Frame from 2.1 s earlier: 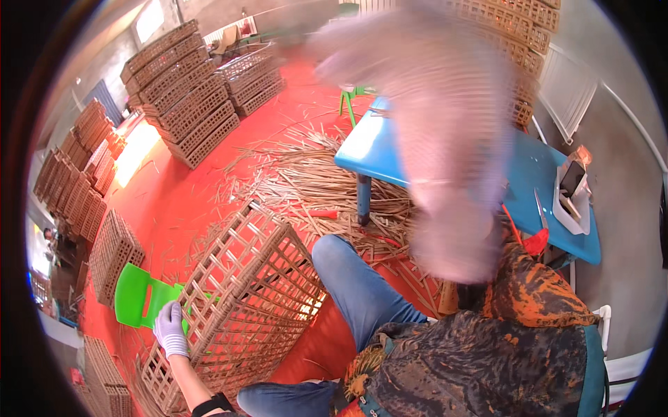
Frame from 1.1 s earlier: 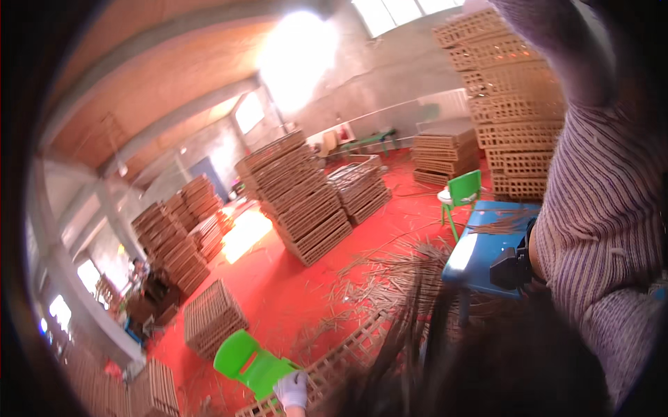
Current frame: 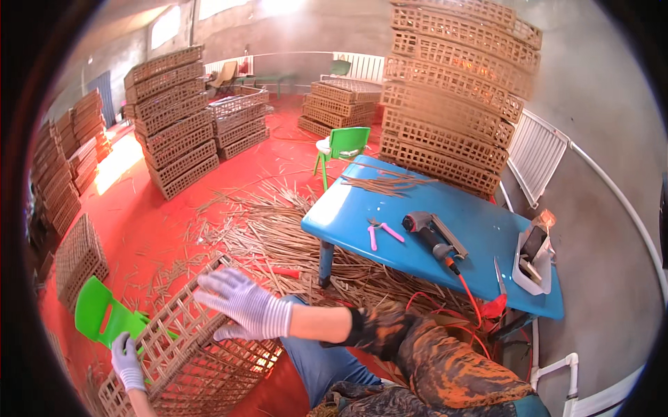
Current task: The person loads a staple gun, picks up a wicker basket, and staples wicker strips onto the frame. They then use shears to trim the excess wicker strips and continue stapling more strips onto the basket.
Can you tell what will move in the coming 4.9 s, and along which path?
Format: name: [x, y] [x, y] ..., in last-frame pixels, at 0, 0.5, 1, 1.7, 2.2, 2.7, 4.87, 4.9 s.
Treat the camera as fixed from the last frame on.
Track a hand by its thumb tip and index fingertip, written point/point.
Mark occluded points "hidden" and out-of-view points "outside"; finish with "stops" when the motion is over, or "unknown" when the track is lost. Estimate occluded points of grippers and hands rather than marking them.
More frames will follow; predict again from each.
rectangular wicker basket: [196, 349] [191, 344] [183, 341] [173, 348] [174, 352] [175, 352] [185, 341] [185, 341]
left hand: [128, 342]/[125, 337] [107, 369]/[102, 365] [111, 371]/[106, 367] [131, 364]/[122, 358] [193, 344]/[178, 331] [193, 348]/[184, 332] [217, 310]/[210, 291] [217, 310]/[210, 292]
right hand: [218, 333]/[199, 289] [205, 314]/[202, 285] [209, 306]/[201, 279] [212, 320]/[198, 300] [202, 331]/[190, 316] [203, 333]/[190, 323] [244, 284]/[233, 273] [245, 284]/[234, 272]

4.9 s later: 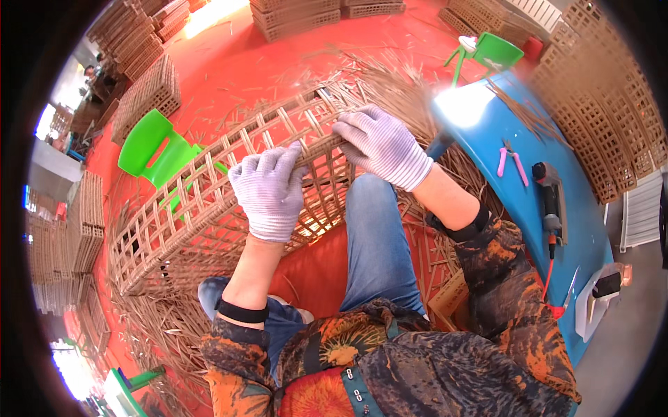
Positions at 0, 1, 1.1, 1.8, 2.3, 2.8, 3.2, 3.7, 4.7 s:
rectangular wicker basket: [238, 200] [226, 208] [226, 209] [213, 225] [209, 227] [202, 231] [203, 221] [205, 223] [194, 234]
left hand: [298, 170]/[298, 145] [307, 168]/[301, 147] [308, 167]/[302, 147] [213, 233]/[196, 211] [214, 229]/[200, 210] [178, 252]/[156, 231] [183, 224]/[163, 209] [185, 227]/[171, 211] [163, 255]/[149, 246]
right hand: [349, 148]/[341, 130] [352, 149]/[336, 129] [353, 150]/[336, 129] [261, 208]/[235, 190] [230, 213]/[221, 197] [231, 203]/[217, 189] [220, 176]/[197, 166] [194, 213]/[184, 202] [173, 236]/[163, 228]

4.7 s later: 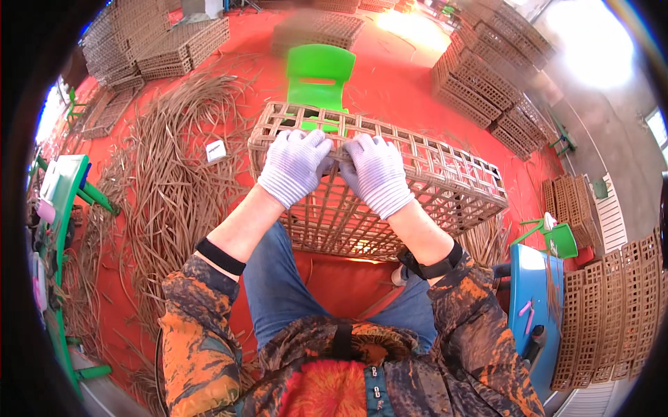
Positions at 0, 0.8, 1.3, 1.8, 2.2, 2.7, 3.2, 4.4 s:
rectangular wicker basket: [374, 185] [364, 179] [363, 175] [363, 191] [367, 195] [377, 200] [383, 190] [383, 195]
left hand: [324, 164]/[327, 146] [277, 159]/[279, 138] [273, 159]/[278, 142] [276, 130]/[276, 121] [281, 128]/[281, 122] [274, 125]/[275, 124] [387, 143]/[386, 136] [375, 145]/[378, 140]
right hand: [348, 164]/[350, 152] [303, 159]/[304, 141] [299, 162]/[300, 148] [329, 146]/[335, 138] [317, 139]/[323, 138] [357, 130]/[356, 129] [425, 161]/[425, 153] [427, 156]/[426, 157]

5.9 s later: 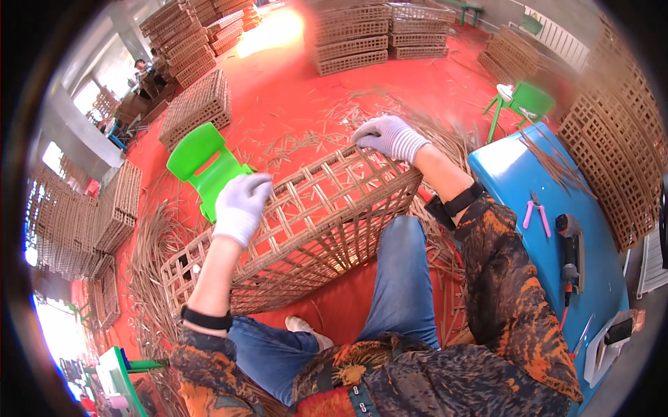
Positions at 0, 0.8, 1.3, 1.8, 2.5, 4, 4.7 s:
rectangular wicker basket: [297, 231] [303, 230] [305, 229] [291, 229] [283, 237] [267, 248] [273, 244]
left hand: [264, 188]/[263, 184] [306, 170]/[302, 165] [185, 255]/[175, 241] [149, 275]/[155, 275] [279, 253]/[271, 232] [233, 270]/[223, 253] [256, 262]/[251, 241]
right hand: [357, 143]/[353, 140] [362, 132]/[356, 132] [373, 137]/[367, 132] [366, 133]/[362, 131] [318, 233]/[307, 214] [321, 220]/[316, 208] [319, 223]/[311, 209]

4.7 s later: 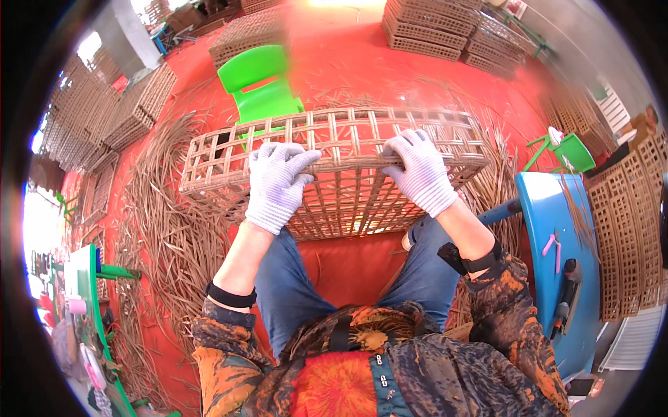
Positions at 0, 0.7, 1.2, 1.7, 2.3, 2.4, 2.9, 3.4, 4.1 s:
rectangular wicker basket: [336, 170] [362, 174] [354, 174] [324, 167] [310, 162] [309, 161] [295, 155] stops
gray pneumatic staple gun: [568, 290] [568, 290] [572, 264] [658, 199] [302, 29] [268, 43] [256, 76] [272, 78] [265, 81]
left hand: [307, 182]/[316, 157] [277, 170]/[290, 148] [288, 182]/[298, 162] [315, 182]/[325, 162] [230, 137]/[228, 130] [242, 136]/[241, 131] [243, 132]/[240, 131] [262, 130]/[255, 132] [263, 130]/[257, 132]
right hand: [390, 169]/[391, 152] [543, 203]/[551, 197] [564, 279]/[576, 272] [634, 191]/[632, 190] [340, 63]/[361, 57] [301, 67]/[325, 62] [276, 96]/[287, 80] [292, 101]/[309, 88] [287, 103]/[296, 87]

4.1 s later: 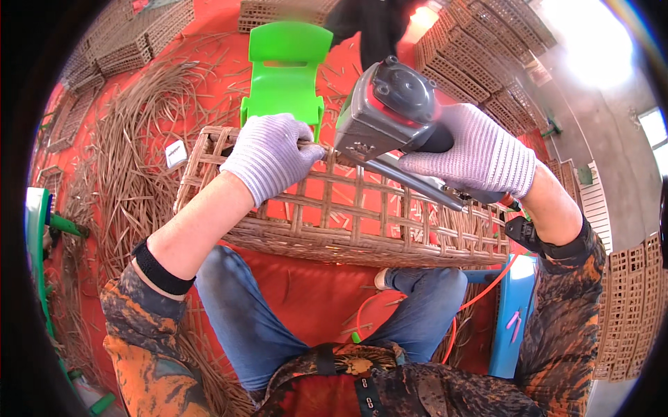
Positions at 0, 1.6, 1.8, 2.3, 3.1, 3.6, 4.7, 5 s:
rectangular wicker basket: [344, 203] [371, 218] [393, 216] [393, 230] [386, 236] stops
gray pneumatic staple gun: [395, 123] [588, 212] [583, 231] [568, 236] [545, 243] [537, 241] [540, 233] [537, 232]
left hand: [315, 152]/[303, 149] [308, 139]/[305, 133] [372, 141]/[363, 136] [436, 192]/[429, 179] [419, 194]/[402, 187] [419, 198]/[404, 193] [418, 198]/[407, 189] [418, 197]/[406, 187]
right hand: [405, 167]/[404, 136] [532, 207]/[526, 201] [543, 228]/[539, 217] [516, 227]/[514, 208] [503, 230]/[502, 208] stops

